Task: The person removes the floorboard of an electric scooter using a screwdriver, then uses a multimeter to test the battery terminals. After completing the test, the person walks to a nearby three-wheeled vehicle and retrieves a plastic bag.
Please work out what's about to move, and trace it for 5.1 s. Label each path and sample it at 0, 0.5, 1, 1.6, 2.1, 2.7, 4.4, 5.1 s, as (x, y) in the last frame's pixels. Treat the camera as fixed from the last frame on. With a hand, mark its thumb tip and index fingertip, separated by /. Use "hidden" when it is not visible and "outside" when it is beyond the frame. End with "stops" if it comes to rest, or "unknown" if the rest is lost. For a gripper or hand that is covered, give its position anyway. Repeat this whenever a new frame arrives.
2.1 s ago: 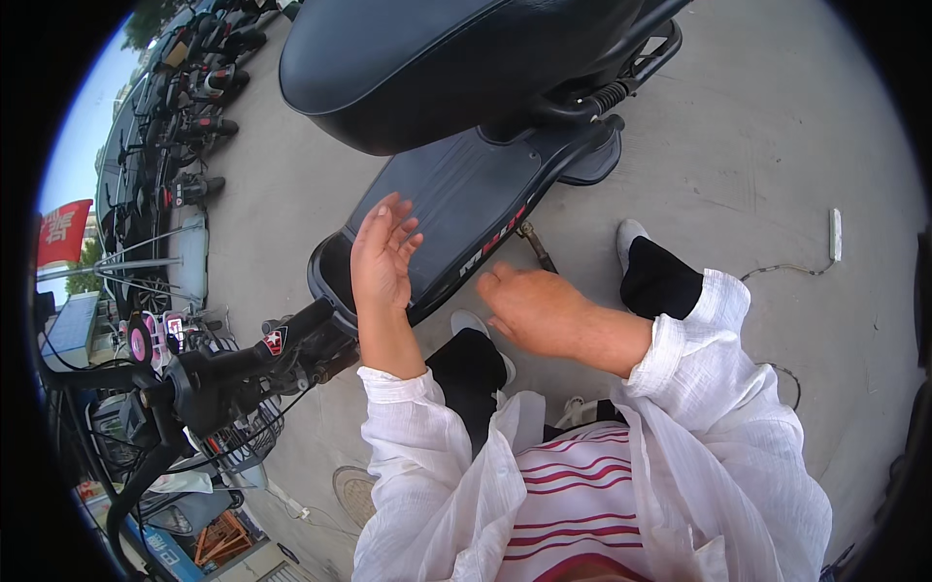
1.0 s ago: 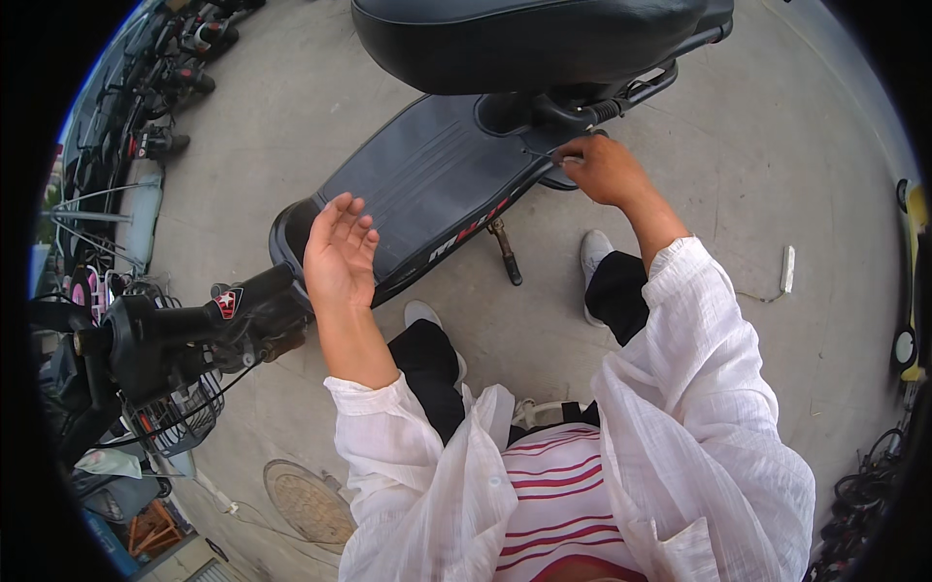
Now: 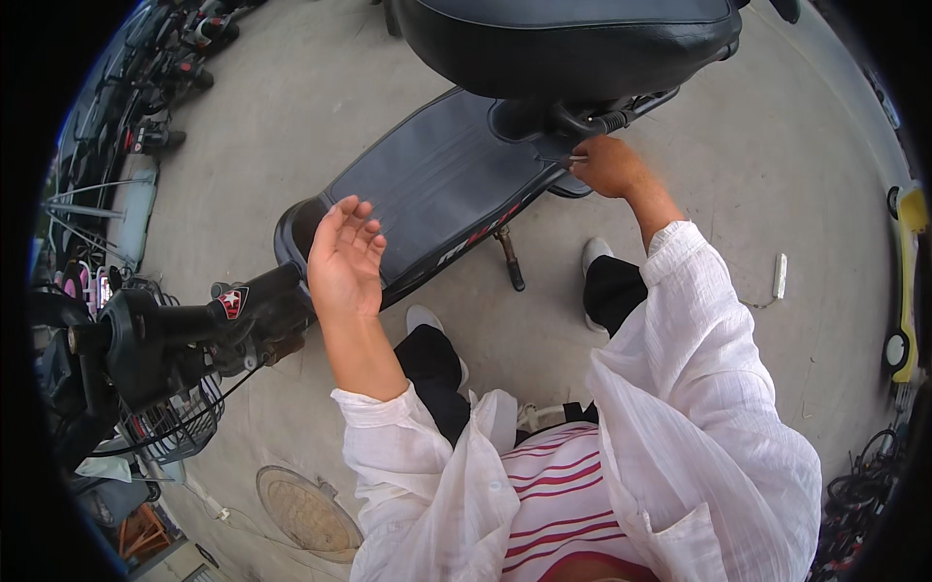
screwdriver with brown and beige handle: (577, 159) (577, 169) (585, 161) (582, 179) (520, 227) (506, 225) (519, 213) (533, 208)
left hand: (332, 210)/(354, 200) (309, 215)/(330, 203) (302, 218)/(323, 206) (299, 211)/(320, 199) (310, 202)/(332, 189) (312, 208)/(332, 196) (467, 95)/(467, 75) (456, 95)/(450, 84)
right hand: (576, 166)/(578, 159) (576, 179)/(572, 166) (602, 161)/(593, 154) (593, 193)/(601, 197) (528, 257)/(541, 243) (513, 251)/(528, 235) (558, 266)/(574, 251) (568, 265)/(584, 255)

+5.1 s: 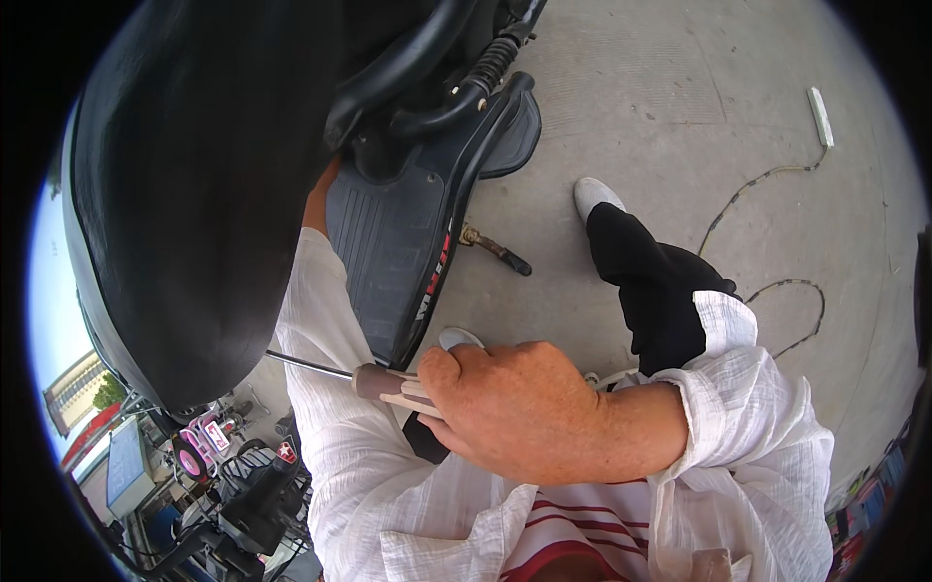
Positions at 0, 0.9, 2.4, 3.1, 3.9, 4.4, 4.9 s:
screwdriver with brown and beige handle: (373, 381) (384, 367) (432, 331) (432, 356) (463, 258) (472, 244) (491, 222)
left hand: (334, 142)/(324, 134) (308, 180)/(307, 168) (379, 291)/(358, 275) (449, 377)/(404, 339) (370, 361)/(372, 334) stops
right hand: (447, 407)/(463, 383) (462, 407)/(462, 371) (481, 357)/(497, 330) (464, 361)/(458, 317) (483, 280)/(495, 278) (486, 273)/(500, 273) (502, 240)/(514, 240)

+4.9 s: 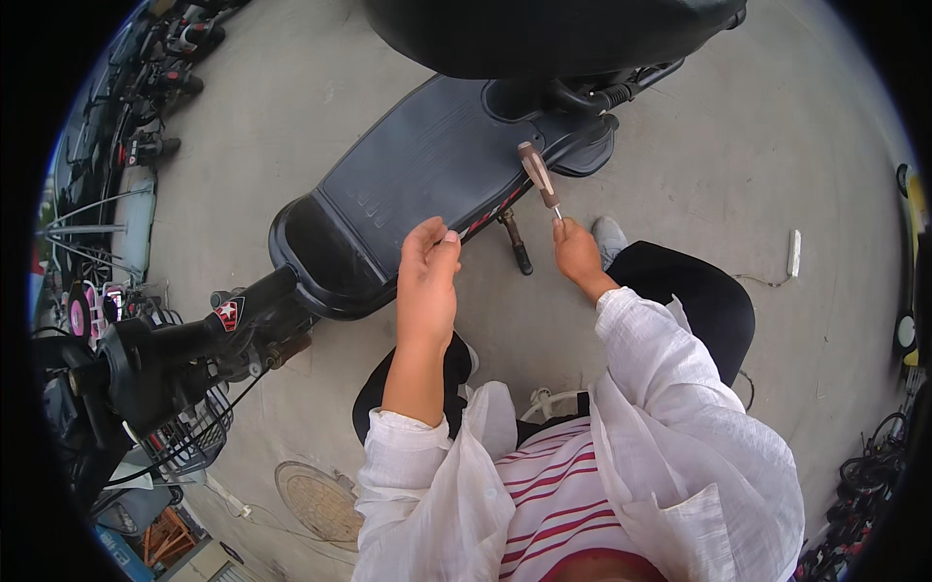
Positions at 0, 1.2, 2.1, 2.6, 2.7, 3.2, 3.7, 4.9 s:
screwdriver with brown and beige handle: (550, 198) (531, 210) (509, 231) (490, 226) (499, 220) (484, 219) (490, 241) (537, 165)
left hand: (447, 226)/(439, 214) (441, 232)/(436, 222) (447, 230)/(441, 219) (456, 225)/(449, 212) (453, 224)/(445, 212) (508, 244)/(501, 231) (527, 257)/(523, 246) (395, 246)/(411, 245)
right hand: (554, 215)/(558, 222) (542, 229)/(550, 237) (518, 245)/(527, 251) (504, 248)/(516, 253) (504, 247)/(516, 251) (500, 255)/(501, 249) (508, 269)/(499, 256) (562, 203)/(572, 221)

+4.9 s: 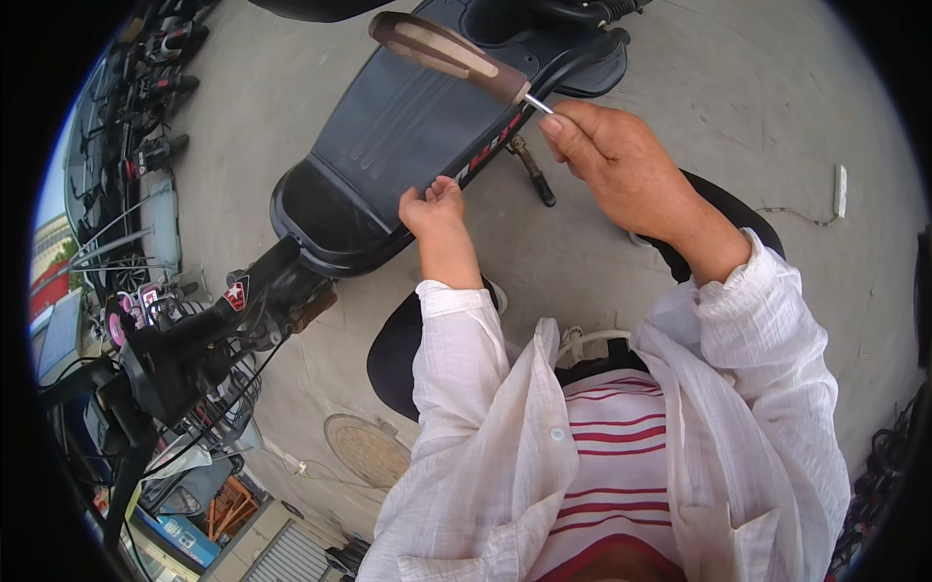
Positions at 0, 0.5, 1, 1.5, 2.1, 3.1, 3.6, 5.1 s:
screwdriver with brown and beige handle: (510, 87) (528, 94) (577, 145) (535, 198) (533, 167) (539, 152) (517, 157) (582, 126)
left hand: (404, 192)/(422, 188) (406, 185)/(426, 183) (409, 182)/(428, 182) (414, 185)/(422, 179) (419, 188)/(423, 178) stops
right hand: (545, 128)/(566, 149) (569, 119)/(561, 123) (581, 175)/(576, 160) (504, 167)/(510, 174) (511, 140)/(515, 148) (521, 89)/(518, 113) (529, 90)/(515, 113) (540, 89)/(554, 116)

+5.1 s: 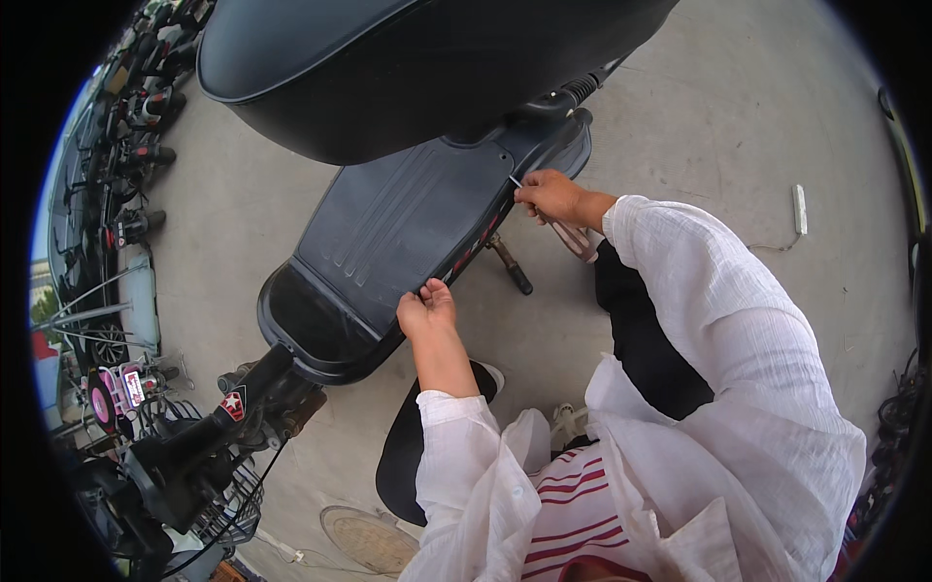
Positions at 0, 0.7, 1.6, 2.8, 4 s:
screwdriver with brown and beige handle: (552, 218) (539, 219) (552, 215) (534, 215) (531, 218)
left hand: (404, 296)/(414, 290) (452, 225)/(430, 200) (406, 309)/(374, 303) (478, 215)/(470, 179) (472, 215)/(465, 183)
right hand: (509, 186)/(524, 211) (519, 193)/(533, 227) (526, 188)/(545, 221) (516, 210)/(528, 224) (521, 226)/(531, 226)

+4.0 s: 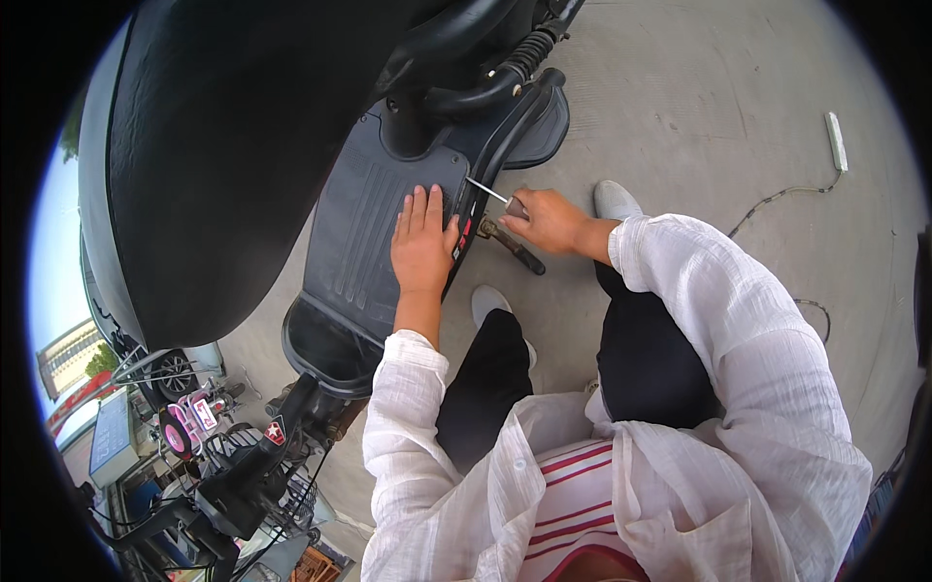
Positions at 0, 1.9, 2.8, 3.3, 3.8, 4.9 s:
screwdriver with brown and beige handle: (515, 208) (506, 209) (514, 272) (369, 278) (352, 194) hidden
left hand: (452, 217)/(435, 189) (455, 215)/(442, 177) (452, 258)/(431, 228) (385, 299)/(362, 268) (352, 205)/(339, 167) (351, 197)/(334, 172)
right hand: (503, 221)/(519, 215) (499, 222)/(509, 223) (487, 287)/(518, 298) (391, 347)/(405, 302) (400, 368)/(409, 341) (414, 380)/(428, 361)

